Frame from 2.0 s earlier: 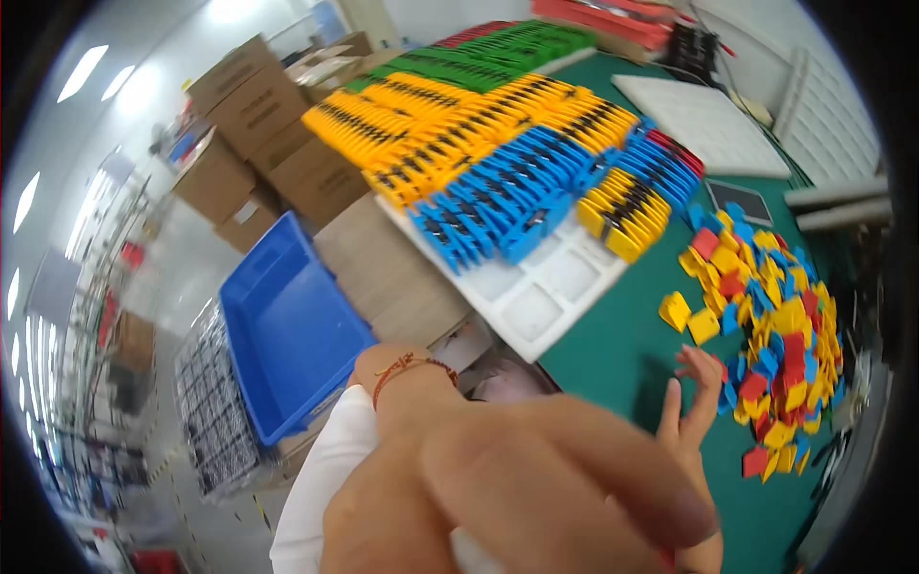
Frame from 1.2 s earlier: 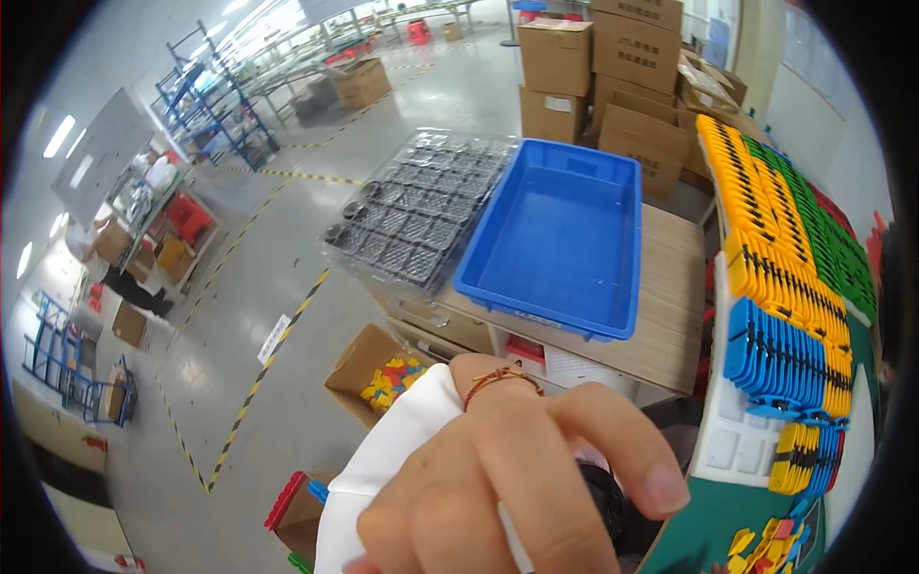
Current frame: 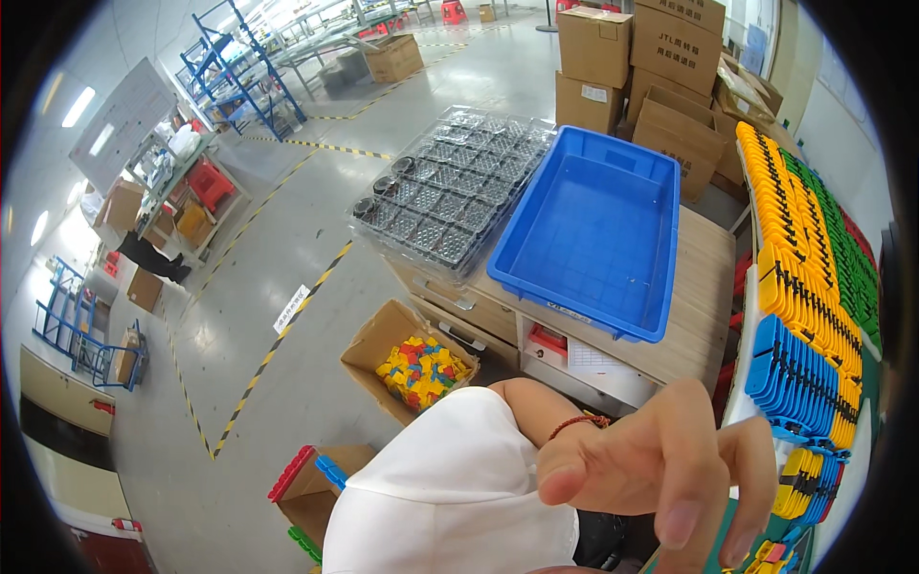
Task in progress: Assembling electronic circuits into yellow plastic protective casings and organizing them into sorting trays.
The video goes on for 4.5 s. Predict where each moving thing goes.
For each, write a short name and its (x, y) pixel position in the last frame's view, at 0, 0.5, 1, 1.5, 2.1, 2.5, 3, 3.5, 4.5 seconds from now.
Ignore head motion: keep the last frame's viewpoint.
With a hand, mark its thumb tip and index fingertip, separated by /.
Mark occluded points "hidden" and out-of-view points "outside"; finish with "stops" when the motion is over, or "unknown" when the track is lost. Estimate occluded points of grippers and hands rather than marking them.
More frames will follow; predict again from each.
left hand: outside (575, 518)/(685, 509) outside outside outside outside outside outside outside
right hand: (744, 552)/outside outside outside outside outside outside unknown

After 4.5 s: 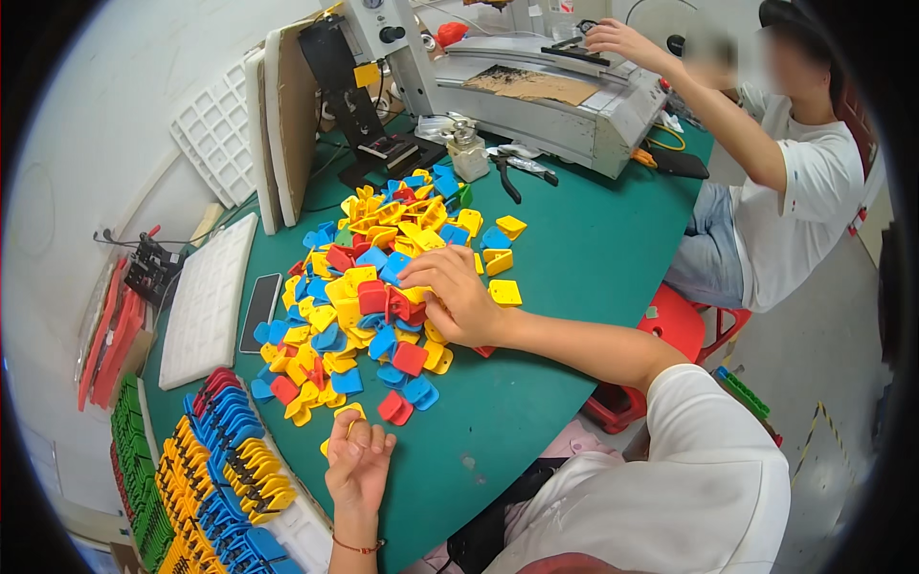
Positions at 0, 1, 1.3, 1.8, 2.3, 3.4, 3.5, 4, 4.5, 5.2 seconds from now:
round black electronic module: hidden (583, 224) (418, 402) (371, 420) (375, 412) (384, 419) (384, 419) (386, 420) (383, 423) (413, 437)
left hand: (355, 448)/(352, 411) (342, 446)/(357, 408) (354, 415)/(395, 391) (328, 411)/(359, 395) (340, 413)/(362, 391) (383, 429)/(367, 387) (384, 430)/(367, 388) (387, 431)/(365, 389) (392, 434)/(363, 390) (405, 447)/(396, 430)
right hand: (434, 297)/(411, 286) (574, 242)/(588, 184) (445, 411)/(384, 352) (411, 424)/(370, 401) (411, 413)/(377, 397) (414, 421)/(382, 411) (413, 421)/(383, 412) (412, 422)/(384, 411) (412, 423)/(383, 413) (421, 450)/(420, 429)

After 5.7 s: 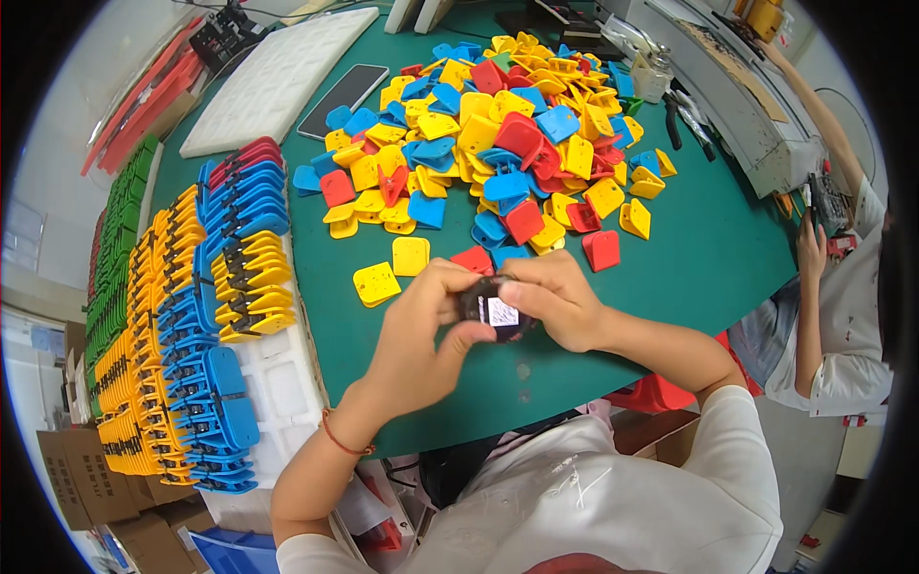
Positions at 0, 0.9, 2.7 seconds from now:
round black electronic module: (498, 307) (461, 272) (454, 254)
yellow plastic casing: (635, 218) (605, 211) (431, 280)
yellow plastic casing: (646, 184) hidden (534, 199)
left hand: (489, 323)/(473, 285) (452, 288)/(443, 251) (464, 276)/(442, 238)
right hand: (498, 296)/(514, 312) (626, 239)/(631, 192) (564, 196)/(548, 175)

